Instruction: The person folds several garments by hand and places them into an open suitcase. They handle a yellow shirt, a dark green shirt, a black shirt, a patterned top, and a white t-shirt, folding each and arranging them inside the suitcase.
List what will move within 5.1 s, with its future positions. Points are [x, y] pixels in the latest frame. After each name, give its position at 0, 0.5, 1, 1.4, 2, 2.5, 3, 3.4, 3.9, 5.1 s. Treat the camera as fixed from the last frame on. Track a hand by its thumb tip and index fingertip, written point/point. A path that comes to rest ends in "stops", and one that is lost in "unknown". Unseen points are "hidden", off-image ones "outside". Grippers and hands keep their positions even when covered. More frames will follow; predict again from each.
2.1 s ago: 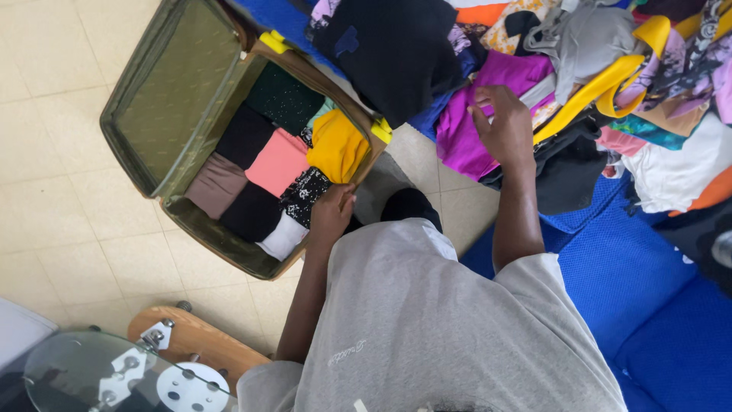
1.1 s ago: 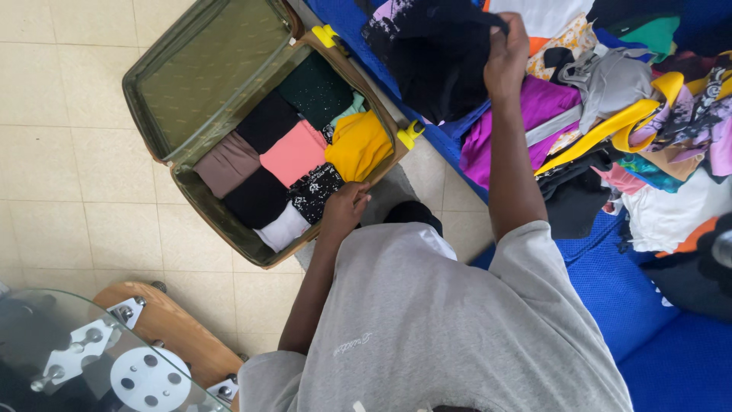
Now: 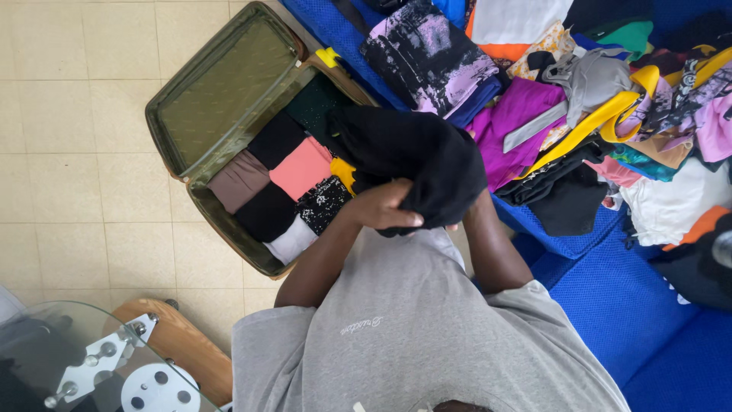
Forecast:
black shirt: [414, 162] [390, 136] [403, 144] [392, 147] [392, 113] [393, 88] [396, 88] [414, 179] [401, 231] [365, 155]
left hand: [422, 226]/[442, 206] [322, 137]/[361, 128] [368, 159]/[369, 141] [365, 181]/[337, 100] [341, 121]/[334, 94] [398, 130]/[343, 49] [404, 163]/[387, 125] [403, 263]/[406, 233] [398, 252]/[403, 223] [342, 171]/[331, 168]
right hand: [446, 149]/[421, 123] [413, 174]/[390, 118] [408, 169]/[409, 123] [426, 159]/[419, 131] [444, 105]/[446, 70] [430, 62]/[431, 32] [455, 63]/[453, 43] [433, 117]/[429, 77] [424, 245]/[377, 224] [378, 179]/[371, 159]

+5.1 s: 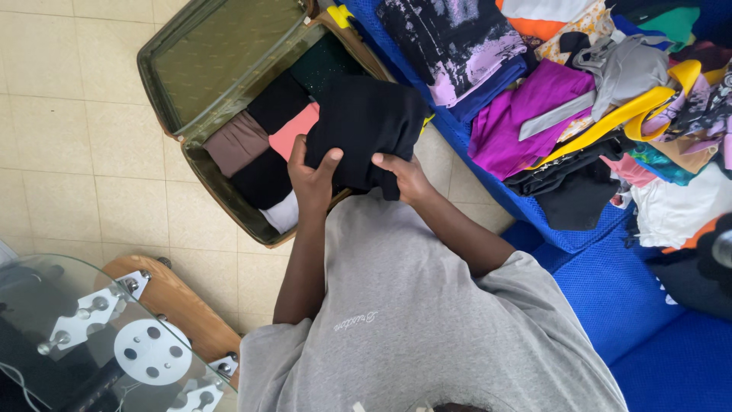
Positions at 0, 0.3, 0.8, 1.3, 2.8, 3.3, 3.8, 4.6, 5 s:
black shirt: [366, 132] [354, 137] [364, 95] [358, 90] [392, 84] [397, 96] [375, 157] [367, 154] [407, 96]
left hand: [341, 148]/[328, 143] [318, 130]/[311, 132] [355, 148]/[288, 69] [348, 120]/[320, 63] [353, 147]/[355, 117] [371, 160]/[343, 107] [372, 162]/[346, 107] [364, 136]/[347, 102] [336, 155]/[325, 137]
right hand: [377, 157]/[371, 134] [374, 151]/[372, 128] [419, 88]/[405, 68] [420, 74]/[400, 56] [421, 92]/[441, 65] [435, 85]/[442, 58] [415, 150]/[404, 135] [400, 147]/[391, 112] [436, 100]/[446, 70]

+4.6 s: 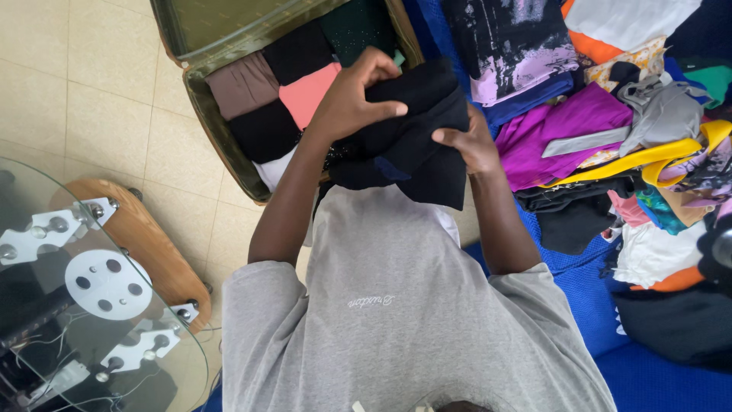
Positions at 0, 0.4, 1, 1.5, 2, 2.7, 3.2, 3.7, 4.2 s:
black shirt: [409, 132] [467, 83] [411, 131] [406, 129] [348, 116] [284, 171] [293, 171] [275, 182] [270, 196]
left hand: [407, 112]/[396, 71] [366, 124]/[357, 102] [358, 126]/[376, 101] [352, 138]/[360, 117] [311, 130]/[305, 126] [256, 150]/[229, 157] [291, 174]/[254, 151] [285, 184]/[247, 166] [351, 177]/[342, 159]
right hand: [435, 133]/[433, 95] [486, 95]/[502, 67] [416, 141]/[423, 111] [441, 109]/[403, 99] [363, 129]/[355, 104] [277, 149]/[279, 150] [287, 151]/[293, 130] [276, 178]/[276, 157] [380, 156]/[385, 145]

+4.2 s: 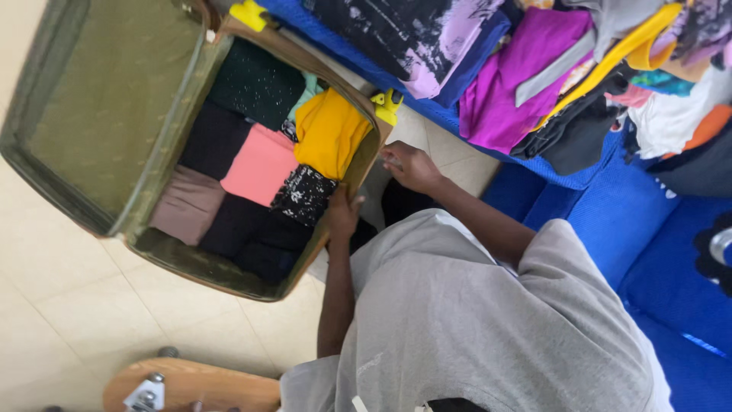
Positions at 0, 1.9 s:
left hand: [364, 196]/[343, 183] [374, 206]/[370, 204]
right hand: [387, 167]/[387, 153] [322, 187]/[315, 171]

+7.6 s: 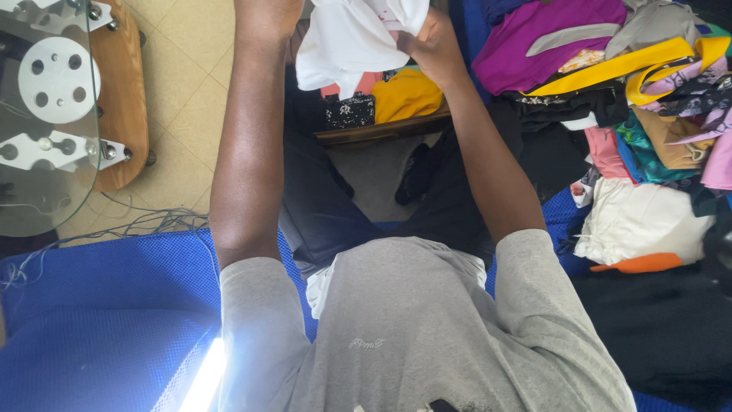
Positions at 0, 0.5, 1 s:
white t-shirt with red print: [355, 40] [375, 38] [401, 68]
right hand: [391, 36]/[387, 18] outside [446, 11]/outside

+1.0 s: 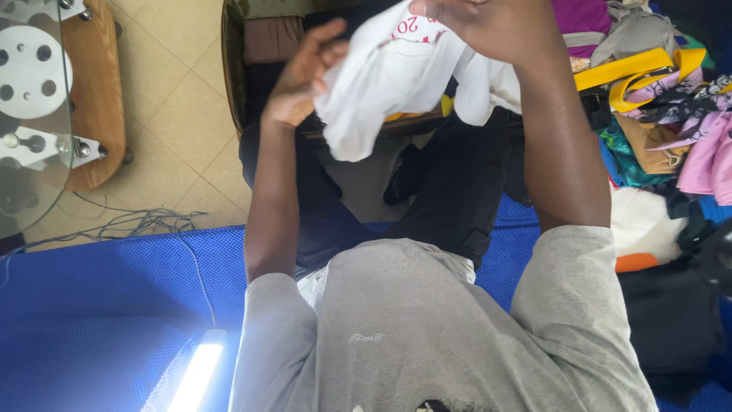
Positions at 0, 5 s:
white t-shirt with red print: [395, 71] [333, 78]
right hand: [440, 18]/[449, 7] [427, 93]/[444, 83]

